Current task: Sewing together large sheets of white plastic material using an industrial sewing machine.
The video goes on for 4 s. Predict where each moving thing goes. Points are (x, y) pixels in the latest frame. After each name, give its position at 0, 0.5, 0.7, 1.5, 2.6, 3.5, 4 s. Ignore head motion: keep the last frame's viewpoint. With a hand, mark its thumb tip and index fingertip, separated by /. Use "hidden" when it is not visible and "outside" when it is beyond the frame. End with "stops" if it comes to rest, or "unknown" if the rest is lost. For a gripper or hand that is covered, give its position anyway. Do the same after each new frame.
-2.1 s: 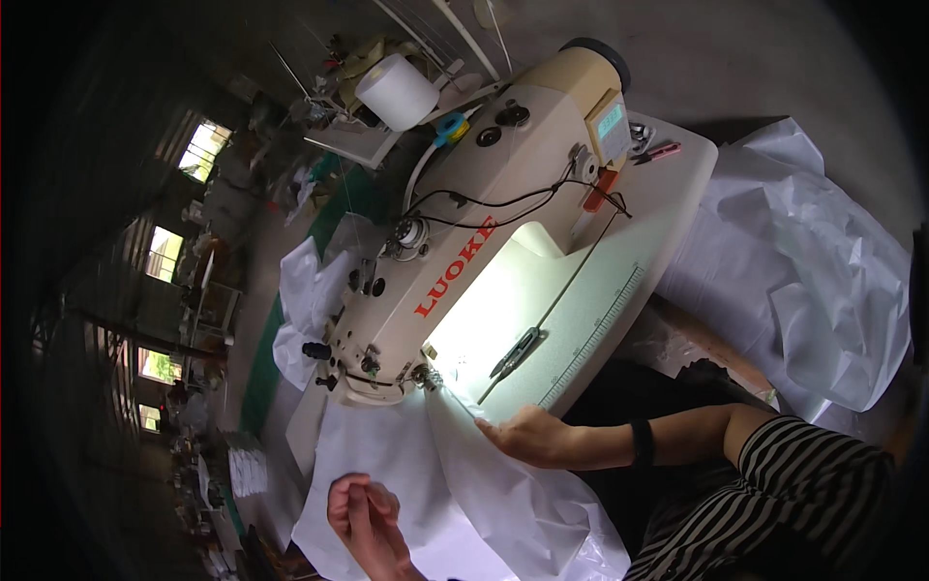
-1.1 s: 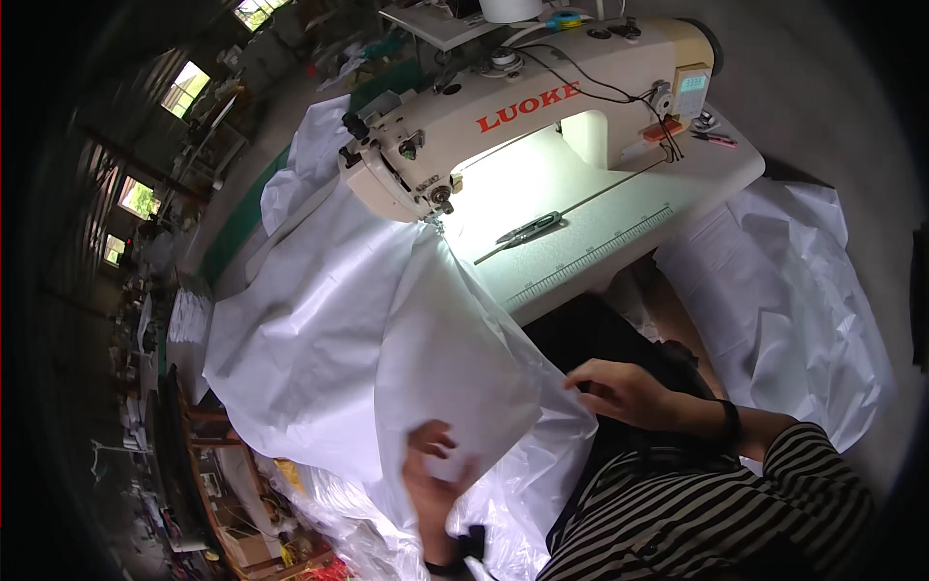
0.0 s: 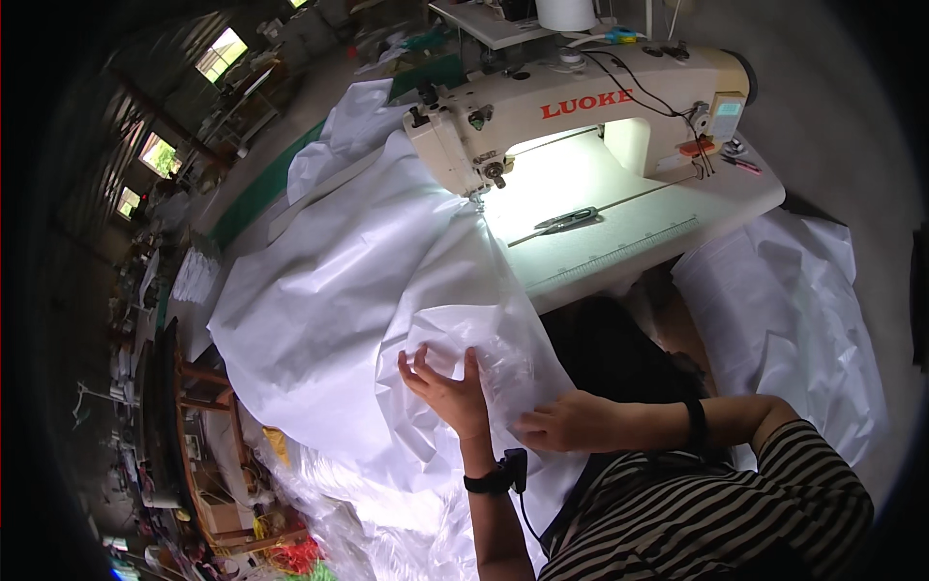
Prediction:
large white plastic sheet: (399, 327) (400, 321) (403, 325) (409, 335) (411, 332) (382, 306) (382, 290)
left hand: (468, 353)/(423, 348) (435, 414)/(431, 404) (466, 466)/(464, 457) (525, 474)/(520, 465) (548, 473)/(544, 464) (540, 392)/(539, 390) (522, 329)/(510, 303)
right hand: (546, 437)/(537, 435) (564, 460)/(552, 458) (576, 495)/(559, 492) (592, 523)/(575, 521) (569, 513)/(569, 499) (522, 304)/(517, 272) (501, 258)/(506, 259)

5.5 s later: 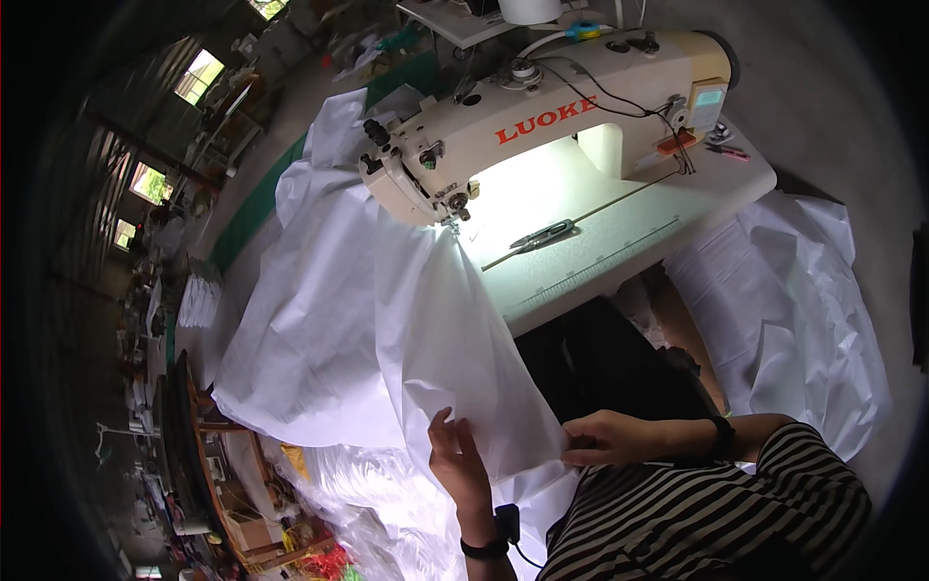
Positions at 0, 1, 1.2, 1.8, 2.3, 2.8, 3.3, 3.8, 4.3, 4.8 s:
large white plastic sheet: (385, 334) (379, 329) (375, 334) (384, 325) (384, 328) (379, 336) (384, 333) (389, 331) (386, 329) (365, 333)
left hand: (464, 424)/(455, 416) (526, 437)/(525, 423) (544, 438)/(545, 426) (500, 445)/(490, 437) (423, 495)/(418, 489) (355, 397)/(356, 388) (361, 366)/(353, 355) (350, 322)/(342, 314) (435, 374)/(401, 356) (454, 430)/(452, 425)
right hand: (568, 463)/(564, 455) (558, 471)/(566, 458) (560, 473)/(567, 459) (555, 354)/(538, 316) (543, 363)/(523, 338) (494, 279)/(477, 256) (506, 308)/(489, 279) (493, 286)/(471, 257) (488, 289)/(475, 257) (499, 371)/(490, 371)

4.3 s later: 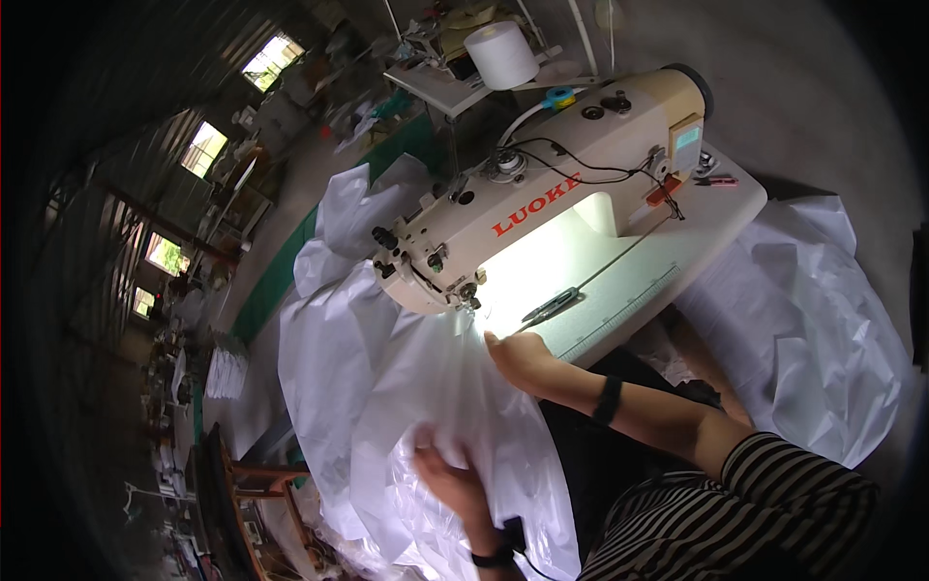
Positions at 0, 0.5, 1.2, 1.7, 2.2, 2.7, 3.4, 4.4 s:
large white plastic sheet: (414, 407) (394, 411) (337, 400) (387, 428) (380, 431) (381, 431) (414, 453) (423, 442)
left hand: (463, 443)/(430, 430) (485, 491)/(483, 486) (463, 509)/(459, 490) (517, 464)/(507, 439) (377, 444)/(344, 426) (217, 468)/(221, 459) (598, 544)/(610, 512) (503, 375)/(491, 347)
right hand: (503, 359)/(488, 331) (523, 432)/(515, 433) (482, 472)/(478, 478) (560, 454)/(557, 436) (554, 433)/(551, 436) (552, 436)/(555, 440) (557, 471)/(559, 477) (582, 475)/(594, 480)

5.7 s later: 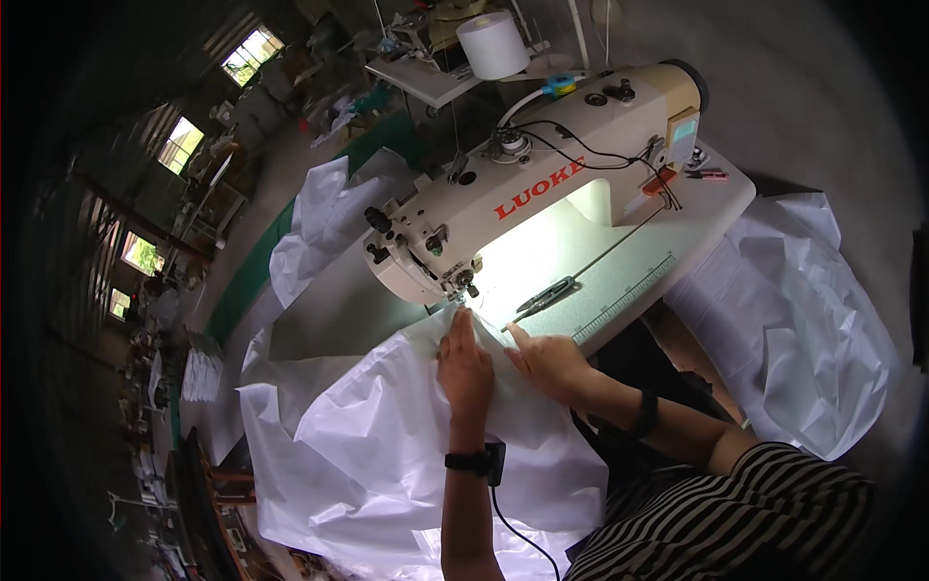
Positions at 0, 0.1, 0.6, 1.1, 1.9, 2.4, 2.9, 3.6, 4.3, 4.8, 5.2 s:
large white plastic sheet: (414, 443) (410, 446) (413, 447) (412, 445) (411, 442) (407, 440) (407, 436) (410, 431) (405, 446) (401, 456) (410, 464)
dark metal thread snips: (547, 295) (547, 295) (547, 295) (547, 295) (549, 284) (530, 285) stops
left hand: (476, 347)/(470, 320) (475, 350)/(475, 324) (483, 347)/(475, 320) (481, 346)/(480, 322) (486, 349)/(483, 327) (476, 351)/(477, 332) (474, 342)/(475, 330) (507, 430)/(497, 393) (444, 531)/(439, 527) (503, 552)/(497, 552) (549, 554)/(546, 548)
right hand: (512, 353)/(515, 329) (508, 341)/(509, 327) (511, 354)/(503, 340) (501, 336)/(505, 328) (491, 323)/(483, 313) (483, 331)/(483, 323) (505, 361)/(488, 337) (511, 342)/(510, 334) (544, 456)/(550, 451) (549, 495)/(544, 491) (561, 578)/(550, 570)

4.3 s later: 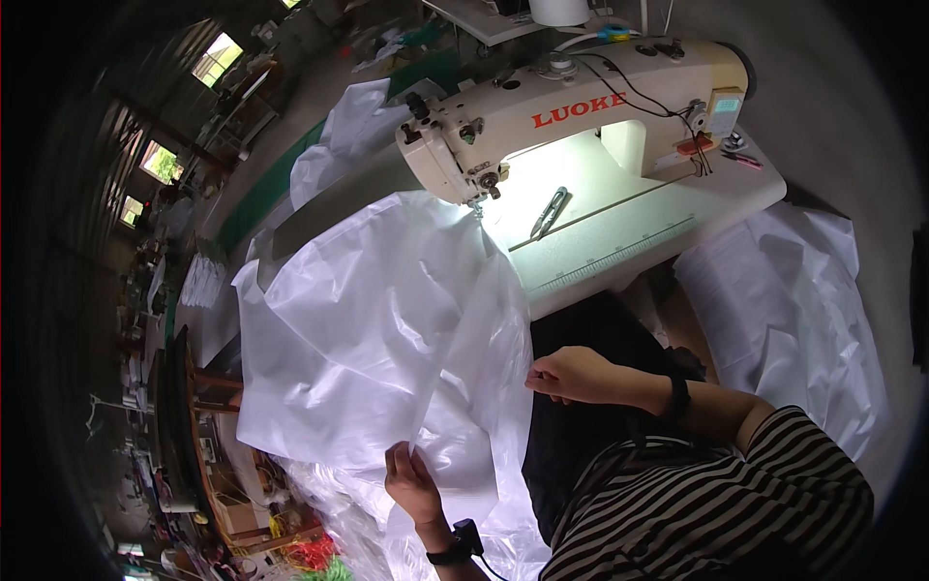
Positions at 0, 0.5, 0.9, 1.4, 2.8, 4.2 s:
left hand: (412, 449)/(407, 444) (467, 482)/(462, 479) (515, 493)/(514, 486) (452, 491)/(454, 488) (585, 476)/(581, 473) (419, 412)/(362, 403)
right hand: (531, 388)/(538, 386) (528, 429)/(523, 426) (521, 524)/(512, 512) (535, 423)/(542, 406) (518, 310)/(518, 284) (541, 401)/(543, 389)

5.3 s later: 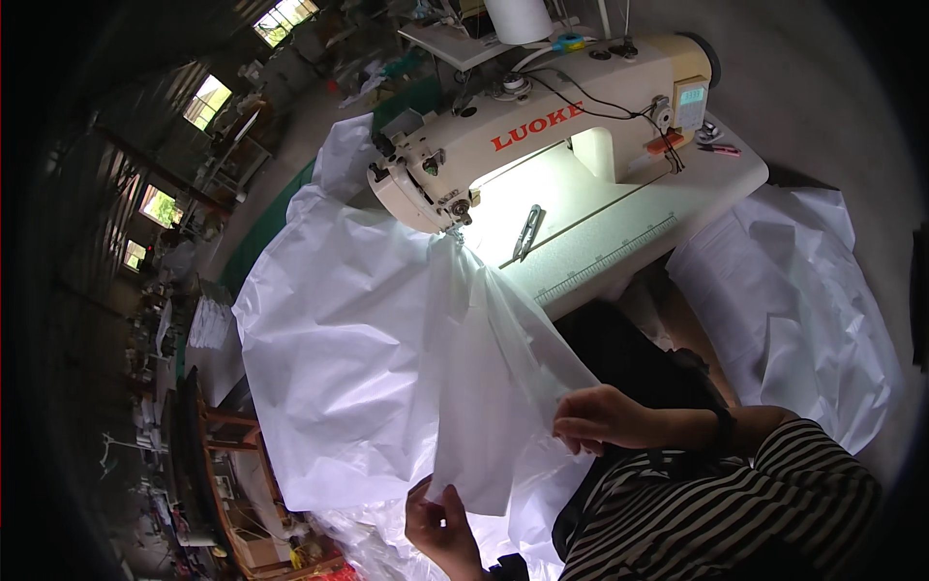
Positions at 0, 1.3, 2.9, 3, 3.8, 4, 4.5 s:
large white plastic sheet: (406, 370) (421, 364) (385, 360) (383, 357) (385, 357) (392, 357) (393, 366)
left hand: (450, 491)/(434, 485) (519, 483)/(512, 484) (586, 472)/(575, 472) (587, 472)/(575, 472) (560, 400)/(558, 397) (492, 460)/(495, 454) (526, 425)/(523, 420)
right hand: (555, 430)/(553, 438) (583, 556)/(535, 554) (504, 323)/(509, 300) (503, 323)/(506, 297) (515, 327)/(501, 296) (536, 342)/(522, 314) (536, 331)/(524, 307)

